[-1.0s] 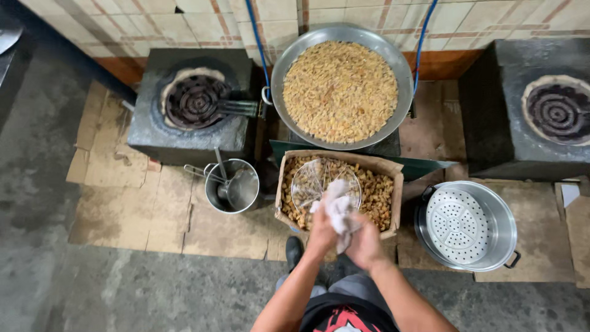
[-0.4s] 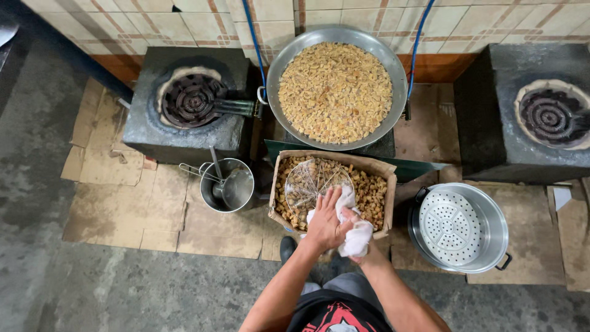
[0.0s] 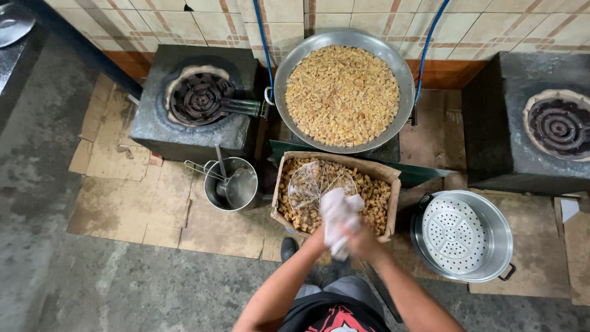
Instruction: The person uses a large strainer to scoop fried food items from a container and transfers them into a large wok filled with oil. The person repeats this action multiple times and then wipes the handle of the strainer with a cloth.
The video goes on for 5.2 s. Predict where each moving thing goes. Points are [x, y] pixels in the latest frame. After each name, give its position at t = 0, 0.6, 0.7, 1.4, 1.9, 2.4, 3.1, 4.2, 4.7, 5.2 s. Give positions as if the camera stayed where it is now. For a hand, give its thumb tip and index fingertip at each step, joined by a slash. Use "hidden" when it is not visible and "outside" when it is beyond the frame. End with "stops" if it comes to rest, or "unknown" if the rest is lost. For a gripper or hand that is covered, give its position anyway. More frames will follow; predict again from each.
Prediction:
white cloth: [338, 218] [340, 252] [339, 246] [326, 217] [309, 233] [347, 236] [346, 203] [340, 200] [329, 197] [365, 198]
left hand: [353, 222]/[349, 214] [362, 300]/[367, 282] [368, 292]/[368, 269] [280, 210]/[321, 198] [303, 213]/[326, 200] [327, 200]/[340, 194] [363, 213]/[357, 203] [319, 189]/[342, 201] [343, 192]/[351, 198] [365, 223]/[366, 210]
right hand: [333, 227]/[329, 224] [328, 255]/[315, 252] [337, 245]/[321, 242] [326, 232]/[317, 204] [301, 231]/[296, 206] [332, 193]/[347, 176] [357, 195]/[342, 191] [333, 236]/[340, 208] [354, 214]/[356, 191] [371, 198]/[361, 193]

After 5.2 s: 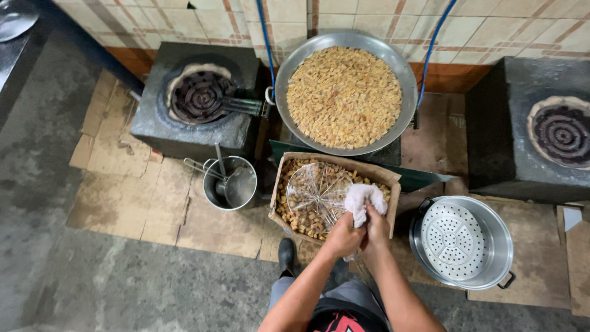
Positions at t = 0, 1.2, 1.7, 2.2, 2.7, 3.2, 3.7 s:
white cloth: [363, 201] [114, 217] [7, 195] outside outside outside outside
left hand: [363, 226]/[364, 213] [117, 215]/[109, 215] [17, 197]/[2, 202] outside outside outside outside
right hand: [370, 201]/[360, 196] [127, 203]/[123, 199] [13, 184]/[17, 186] outside outside outside outside

